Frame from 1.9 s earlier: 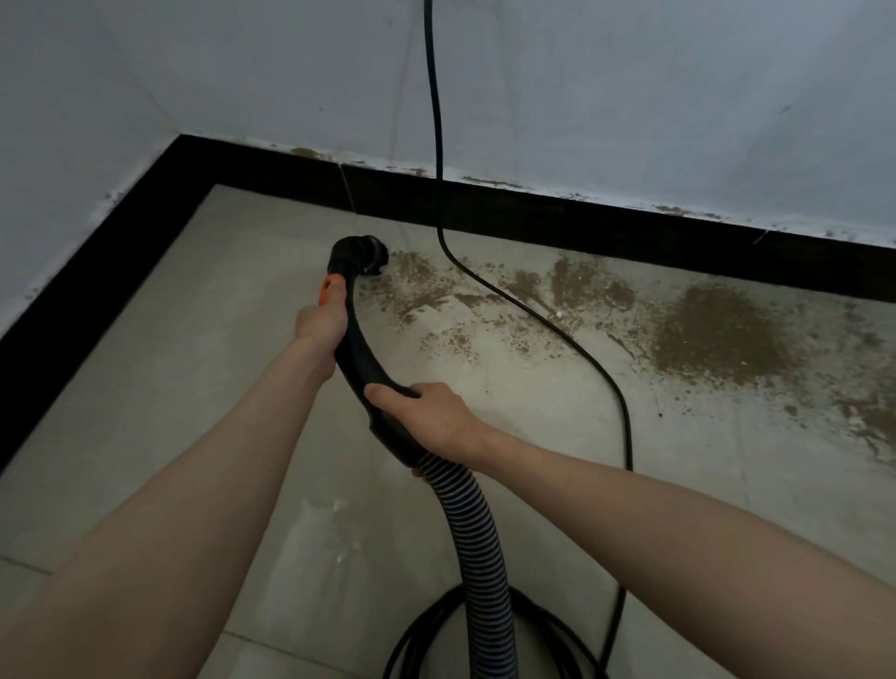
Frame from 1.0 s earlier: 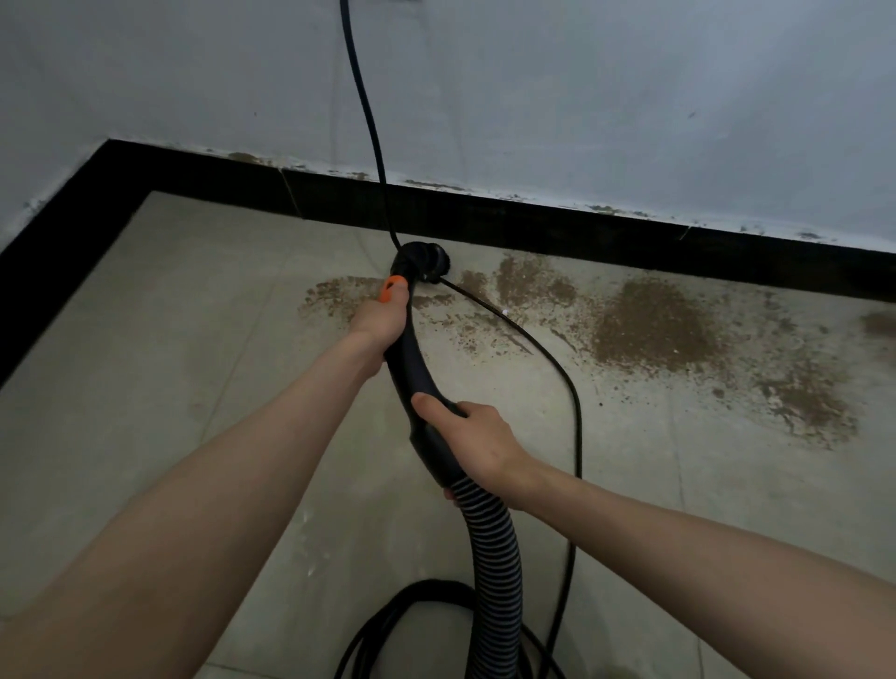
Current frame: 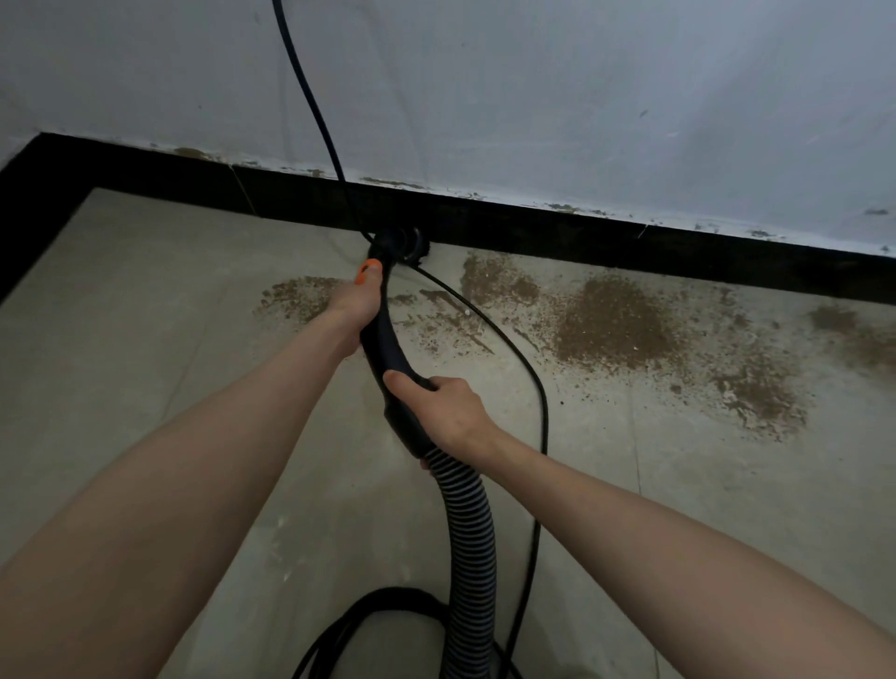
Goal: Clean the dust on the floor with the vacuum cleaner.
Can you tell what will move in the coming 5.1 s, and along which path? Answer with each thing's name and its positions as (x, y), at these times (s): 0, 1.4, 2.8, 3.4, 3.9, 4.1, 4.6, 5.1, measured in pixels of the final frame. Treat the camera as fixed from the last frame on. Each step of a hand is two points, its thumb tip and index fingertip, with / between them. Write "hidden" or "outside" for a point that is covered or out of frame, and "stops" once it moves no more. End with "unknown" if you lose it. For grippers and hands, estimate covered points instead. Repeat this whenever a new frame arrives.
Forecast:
black and orange vacuum handle with hose: (384, 350) (213, 417) (345, 426) (398, 430) (422, 419) (430, 402) (471, 392) (478, 389)
left hand: (375, 259)/(379, 297) (198, 314)/(214, 354) (344, 318)/(349, 354) (403, 323)/(397, 356) (422, 314)/(416, 350) (431, 311)/(420, 341) (469, 307)/(456, 332) (490, 304)/(477, 330)
right hand: (382, 372)/(404, 406) (199, 448)/(238, 485) (330, 453)/(348, 494) (392, 461)/(403, 496) (416, 445)/(424, 483) (426, 426)/(429, 464) (469, 408)/(474, 445) (471, 413)/(475, 442)

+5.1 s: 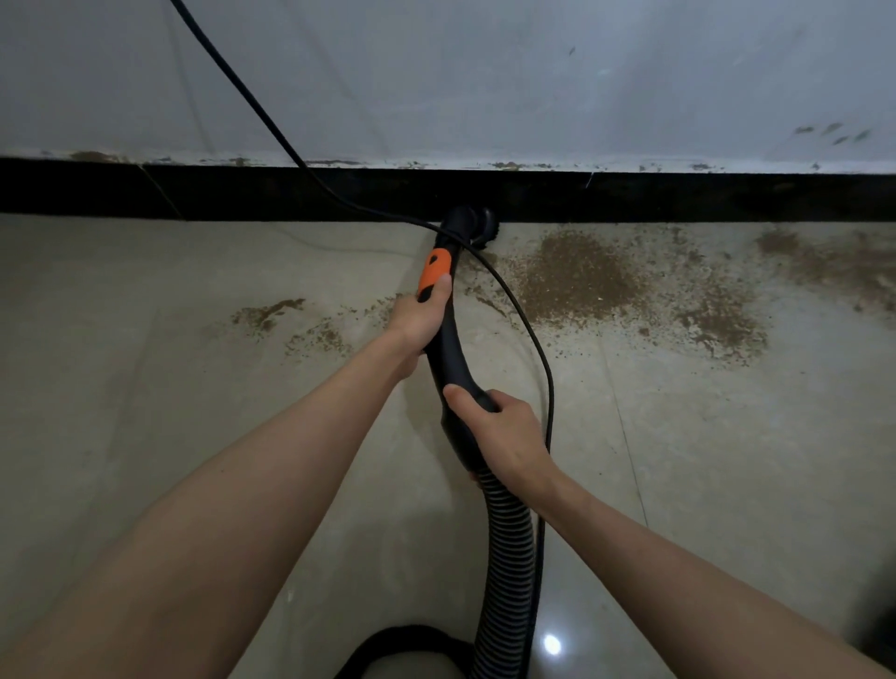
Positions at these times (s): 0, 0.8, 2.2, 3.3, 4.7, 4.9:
black and orange vacuum handle with hose: (448, 361) (177, 396) (269, 341) (217, 409) (139, 533) (161, 542)
black power cord: (493, 272) (493, 272) (493, 272) (42, 416) outside outside
left hand: (447, 271)/(438, 303) (125, 263)/(151, 291) (228, 215)/(260, 267) (45, 325)/(67, 350) outside/(6, 382) outside/(15, 383)
right hand: (443, 385)/(453, 415) (170, 455)/(201, 511) (234, 373)/(268, 410) (204, 454)/(243, 464) (132, 575)/(213, 579) (161, 581)/(234, 598)

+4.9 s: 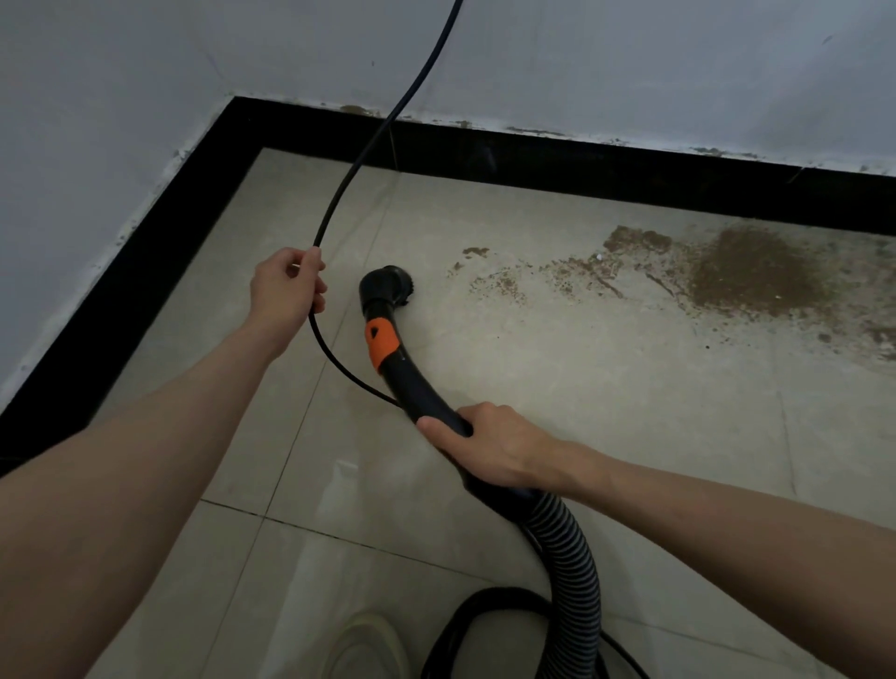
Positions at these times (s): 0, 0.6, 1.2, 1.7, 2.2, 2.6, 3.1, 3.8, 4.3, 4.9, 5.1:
black and orange vacuum handle with hose: (414, 393) (443, 345) (457, 394) (477, 415) (494, 398) (505, 461) (512, 497) (519, 532) (546, 417) (571, 359) (572, 382)
black power cord: (315, 329) (321, 330) (335, 331) (338, 335) (334, 341) (341, 346) (342, 356) (357, 362) (370, 355) (386, 355) (397, 350)
left hand: (312, 248)/(322, 264) (319, 250)/(328, 269) (331, 253)/(340, 272) (334, 253)/(342, 272) (330, 253)/(339, 273) (340, 255)/(346, 275) (342, 257)/(348, 277) (356, 263)/(363, 284) (370, 265)/(375, 285) (380, 269)/(385, 289) (378, 286)/(362, 297)
right hand: (416, 418)/(453, 450) (434, 358)/(463, 400) (454, 415)/(487, 456) (479, 437)/(507, 481) (487, 417)/(515, 468) (512, 490)/(540, 540) (528, 520)/(539, 586) (526, 558)/(548, 615) (538, 430)/(577, 480) (558, 368)/(587, 417) (562, 393)/(596, 442)

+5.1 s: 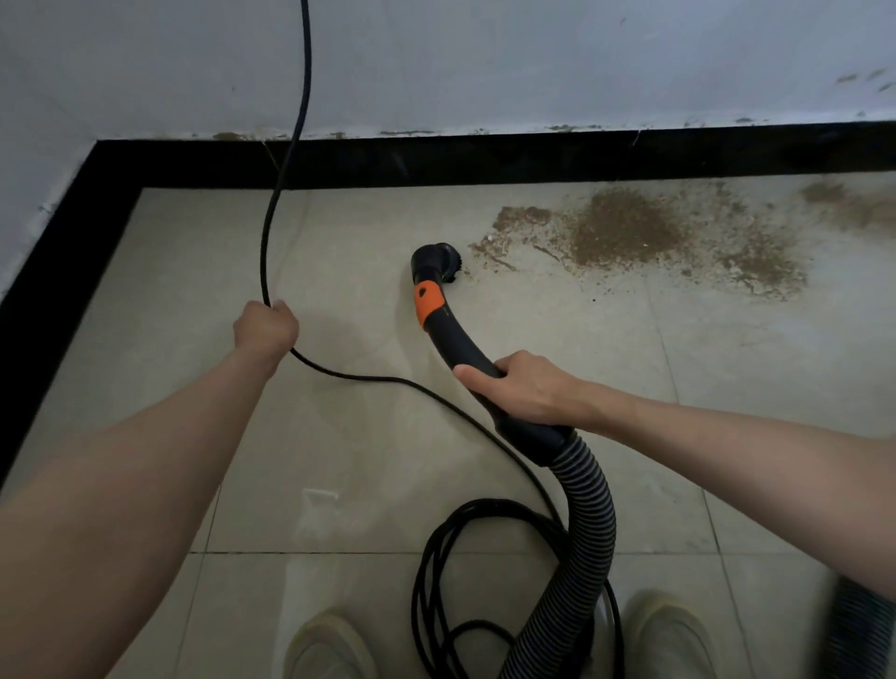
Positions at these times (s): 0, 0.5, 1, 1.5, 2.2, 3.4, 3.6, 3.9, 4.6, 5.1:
black and orange vacuum handle with hose: (461, 351) (466, 355) (470, 355) (480, 328) (435, 304) (420, 395) (434, 382) (450, 367) (493, 292) (552, 282)
black power cord: (300, 357) (389, 256) stops
left hand: (275, 301)/(264, 316) (449, 292)/(458, 327) (450, 279)/(456, 298) (457, 252)/(471, 281) (437, 226)/(447, 268) (413, 317)/(426, 354) (444, 301)/(446, 348) (452, 293)/(453, 328) (480, 222)/(487, 258) (537, 217)/(536, 252)
right hand: (453, 363)/(492, 400) (460, 370)/(496, 405) (472, 374)/(479, 403) (479, 337)/(499, 367) (436, 379)/(454, 389) (413, 397)/(418, 428) (421, 389)/(430, 418) (442, 370)/(451, 401) (489, 287)/(491, 323) (555, 277)/(554, 317)

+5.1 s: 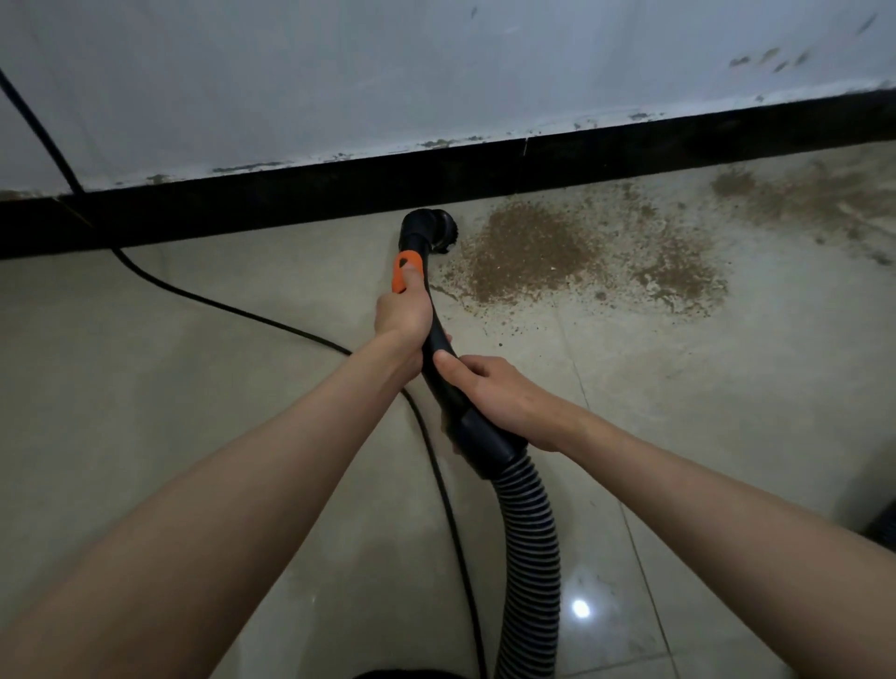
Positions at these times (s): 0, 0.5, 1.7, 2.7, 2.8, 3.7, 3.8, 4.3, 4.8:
black and orange vacuum handle with hose: (435, 344) (485, 320) (306, 335) (355, 374) (360, 384) (464, 338) (476, 331) (476, 317) (357, 375)
left hand: (409, 263)/(421, 301) (468, 235)/(462, 273) (271, 257)/(285, 299) (337, 288)/(350, 333) (344, 295)/(359, 341) (451, 260)/(453, 296) (468, 254)/(466, 293) (472, 240)/(471, 281) (342, 288)/(353, 334)
right hand: (428, 349)/(439, 394) (486, 323)/(487, 360) (298, 342)/(304, 372) (341, 387)/(359, 437) (344, 401)/(368, 454) (455, 345)/(460, 400) (467, 340)/(470, 393) (467, 324)/(474, 377) (340, 391)/(362, 450)

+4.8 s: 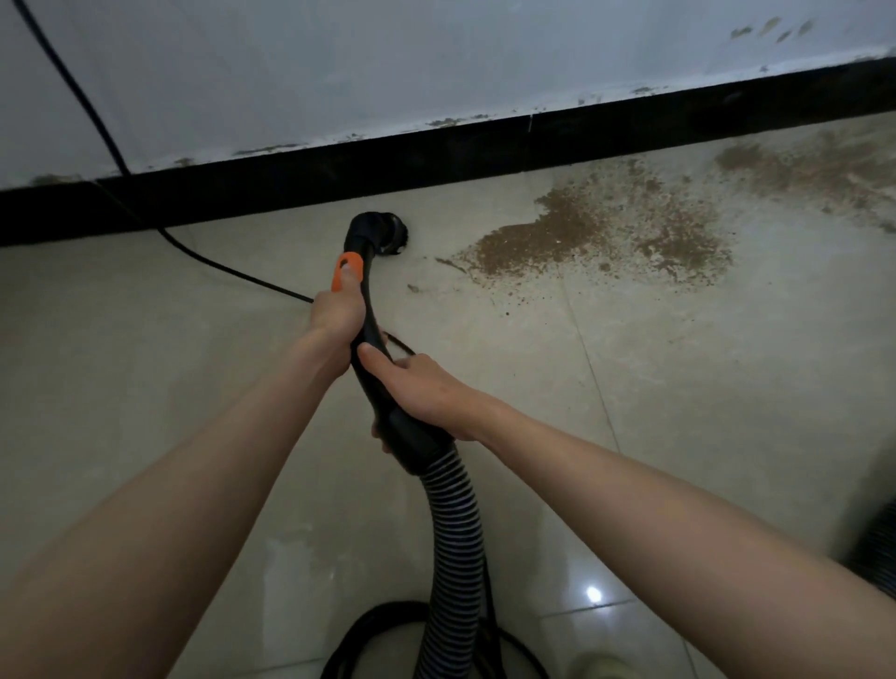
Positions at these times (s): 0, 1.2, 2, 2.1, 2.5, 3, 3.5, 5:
black and orange vacuum handle with hose: (368, 339) (475, 344) (502, 286) (500, 288) (413, 323) (353, 397) (383, 431) (520, 339)
left hand: (352, 259)/(364, 305) (466, 265)/(474, 303) (495, 213)/(494, 251) (492, 214)/(493, 253) (399, 249)/(406, 289) (339, 308)/(359, 355) (363, 342)/(388, 384) (507, 257)/(504, 298)
right hand: (352, 348)/(373, 404) (462, 346)/(477, 402) (490, 285)/(496, 337) (487, 290)/(496, 341) (399, 332)/(412, 386) (329, 413)/(353, 472) (364, 446)/(400, 505) (511, 344)/(515, 396)

